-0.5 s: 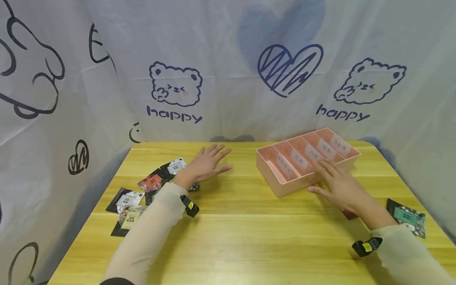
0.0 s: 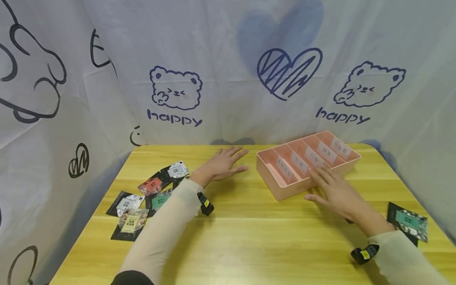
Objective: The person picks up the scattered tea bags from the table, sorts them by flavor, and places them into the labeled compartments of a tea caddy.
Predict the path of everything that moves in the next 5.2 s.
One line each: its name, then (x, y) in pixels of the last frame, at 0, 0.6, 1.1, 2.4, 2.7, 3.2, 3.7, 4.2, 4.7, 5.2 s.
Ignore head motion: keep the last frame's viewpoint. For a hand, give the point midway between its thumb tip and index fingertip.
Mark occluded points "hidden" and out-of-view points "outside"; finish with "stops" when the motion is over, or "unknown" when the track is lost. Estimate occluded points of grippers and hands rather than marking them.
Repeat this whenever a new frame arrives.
pink compartmented tea caddy: (307, 163) (307, 163) (307, 163) (299, 175) (296, 177) (290, 182) (290, 182) (290, 182) (290, 182) (284, 184)

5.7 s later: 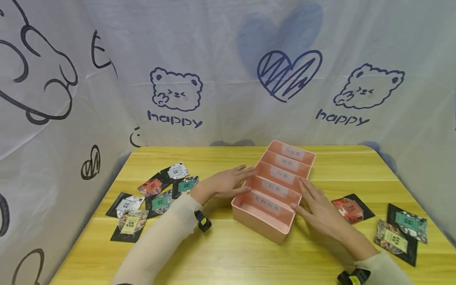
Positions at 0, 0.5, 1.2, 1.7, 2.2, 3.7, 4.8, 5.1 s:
pink compartmented tea caddy: (275, 189) (266, 192) (256, 194) (252, 197) stops

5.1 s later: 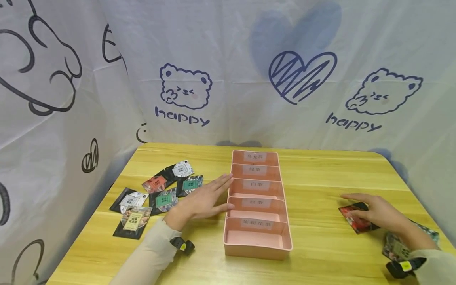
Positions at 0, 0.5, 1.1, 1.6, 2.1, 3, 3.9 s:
red and black tea bag: (359, 218) (359, 218) (358, 218) (354, 217) (346, 216) (329, 197) (307, 183)
right hand: (335, 201) (335, 206) (334, 207) (334, 211) (324, 206) (320, 187) (304, 171)

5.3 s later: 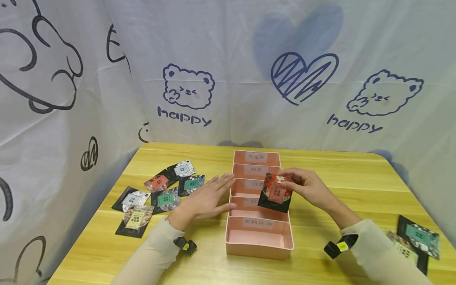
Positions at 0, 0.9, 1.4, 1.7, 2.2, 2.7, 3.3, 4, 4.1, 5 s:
red and black tea bag: (276, 192) (272, 206) (272, 210) stops
right hand: (275, 178) (268, 191) (268, 199) (267, 201) (268, 201) (273, 196) (287, 194) (314, 194) (318, 194) (364, 202)

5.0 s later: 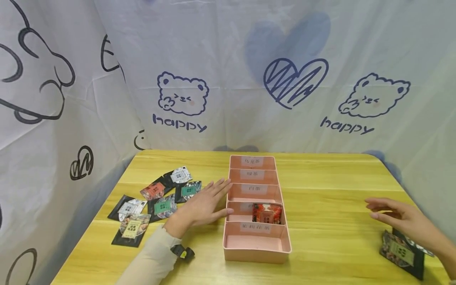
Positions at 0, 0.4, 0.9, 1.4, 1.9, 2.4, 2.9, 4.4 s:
yellow and black tea bag: (402, 254) (402, 254) (402, 254) (400, 257) (390, 258) (386, 257) (385, 252) (334, 200)
right hand: (358, 202) (367, 215) (375, 224) (374, 234) (370, 233) (369, 234) (367, 226) (329, 184)

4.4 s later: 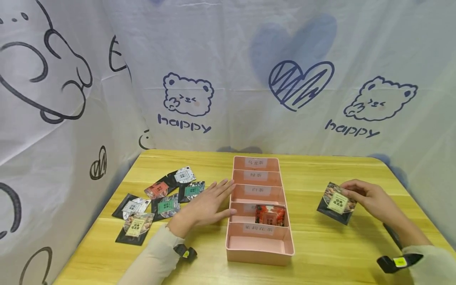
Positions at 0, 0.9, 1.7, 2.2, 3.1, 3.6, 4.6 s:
yellow and black tea bag: (338, 203) (309, 180) (287, 162) (276, 155) (265, 155) (266, 162) (265, 166)
right hand: (333, 187) (307, 165) (286, 150) (276, 144) (265, 145) (264, 152) (262, 160)

